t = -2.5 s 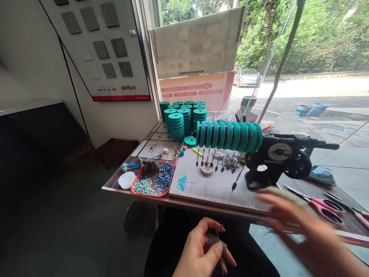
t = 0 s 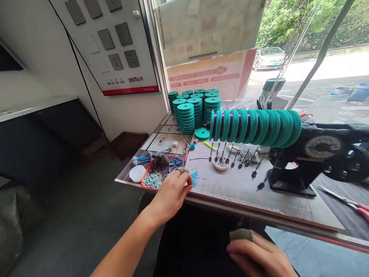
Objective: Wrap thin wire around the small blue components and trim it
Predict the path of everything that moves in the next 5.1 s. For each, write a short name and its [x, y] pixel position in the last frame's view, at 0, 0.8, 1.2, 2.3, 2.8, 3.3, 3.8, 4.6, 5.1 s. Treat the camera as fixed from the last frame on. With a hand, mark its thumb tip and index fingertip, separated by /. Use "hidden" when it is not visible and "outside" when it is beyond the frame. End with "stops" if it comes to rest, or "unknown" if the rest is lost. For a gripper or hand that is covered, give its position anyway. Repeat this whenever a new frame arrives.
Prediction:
small blue tube: hidden [197, 201] [223, 231] [226, 241] [225, 240] [226, 240] [225, 239] [225, 238] hidden
left hand: [191, 186]/[193, 191] [200, 199]/[200, 205] [228, 236]/[220, 226] [228, 238]/[222, 235] [226, 240]/[226, 241] [226, 239]/[226, 241] [225, 239]/[226, 242] [224, 238]/[226, 242] [222, 237]/[225, 244]
right hand: [234, 249]/[231, 252] [238, 232]/[225, 223] [241, 240]/[236, 211] [236, 240]/[232, 240] [233, 242]/[229, 243] [232, 242]/[229, 243] [233, 242]/[229, 243] [232, 239]/[227, 241] [230, 240]/[227, 241]

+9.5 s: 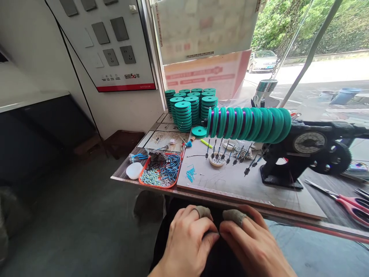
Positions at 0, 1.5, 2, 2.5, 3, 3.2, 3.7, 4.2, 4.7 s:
small blue tube: hidden [210, 231] [201, 216] [204, 212] [206, 219] [206, 217] [205, 214] [206, 212] hidden
left hand: [215, 235]/[217, 237] [205, 232]/[206, 235] [166, 183]/[169, 184] [165, 177]/[169, 182] [199, 213]/[190, 204] [199, 213]/[189, 204] [200, 214]/[197, 207] [199, 216]/[203, 209] [194, 213]/[200, 204]
right hand: [229, 227]/[222, 234] [217, 229]/[215, 232] [210, 214]/[205, 215] [214, 213]/[210, 216] [214, 220]/[211, 221] [214, 219]/[211, 220] [213, 214]/[209, 220] [213, 214]/[210, 218] [205, 192]/[203, 198]

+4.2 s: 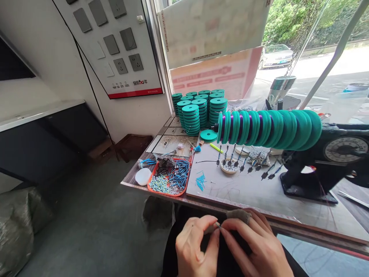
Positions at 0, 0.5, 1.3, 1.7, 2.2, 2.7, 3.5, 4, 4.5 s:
thin purple wire: hidden hidden [210, 200] [222, 200] [225, 199] [225, 199] hidden hidden hidden
left hand: [213, 230]/[217, 222] [207, 225]/[213, 216] [201, 224]/[203, 199] [197, 225]/[203, 197] [195, 219]/[203, 194] [194, 217]/[203, 192] unknown
right hand: [229, 229]/[225, 233] [218, 202]/[216, 209] [216, 198]/[217, 207] [241, 195]/[241, 206] [256, 201]/[253, 209] [255, 200]/[253, 210] [257, 201]/[257, 211] [251, 205]/[247, 210] [251, 206]/[257, 215]

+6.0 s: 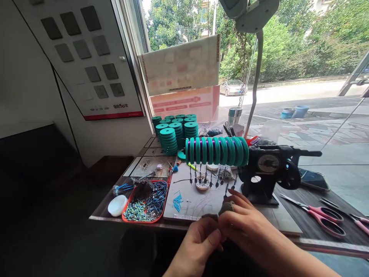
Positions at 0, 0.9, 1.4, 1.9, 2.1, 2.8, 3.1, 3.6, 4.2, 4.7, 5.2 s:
small blue tube: hidden hidden hidden hidden hidden hidden hidden hidden [221, 249] [230, 261] [208, 245]
left hand: [224, 229]/[225, 244] [220, 237]/[219, 247] [220, 240]/[221, 251] [221, 241]/[223, 248] [221, 242]/[223, 252] [225, 251]/[224, 245] [226, 250]/[225, 254] [226, 254]/[228, 259] [223, 254]/[225, 259] [232, 265]/[232, 269] [210, 248]/[209, 247]
right hand: [218, 229]/[227, 243] [220, 231]/[217, 235] [217, 233]/[221, 243] [217, 238]/[217, 242] [219, 241]/[218, 243] [222, 241]/[223, 248] [222, 244]/[225, 252] [222, 247]/[223, 254] [264, 261]/[262, 259] unknown

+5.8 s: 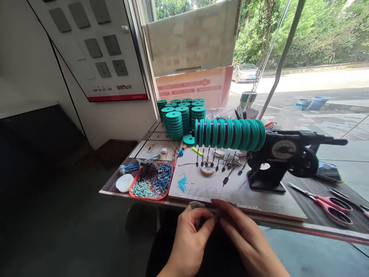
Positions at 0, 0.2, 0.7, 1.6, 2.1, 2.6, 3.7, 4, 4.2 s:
small blue tube: [216, 218] hidden hidden [227, 233] hidden hidden [228, 228] [230, 230] [231, 231]
thin purple wire: hidden hidden [247, 196] [237, 216] [218, 220] [181, 208] [240, 208] stops
left hand: [216, 216]/[219, 222] [221, 223]/[224, 228] [224, 224]/[222, 223] [227, 233]/[228, 239] [217, 215]/[220, 224] [213, 216]/[224, 216] [229, 235]/[225, 229] [232, 234]/[230, 235] [234, 235]/[231, 237]
right hand: [221, 219]/[211, 202] [223, 217]/[214, 207] [234, 219]/[234, 223] [247, 253]/[231, 248] [211, 206]/[216, 218] [214, 195]/[211, 202] [235, 240]/[238, 263] [233, 257]/[229, 262] [236, 245]/[230, 247]

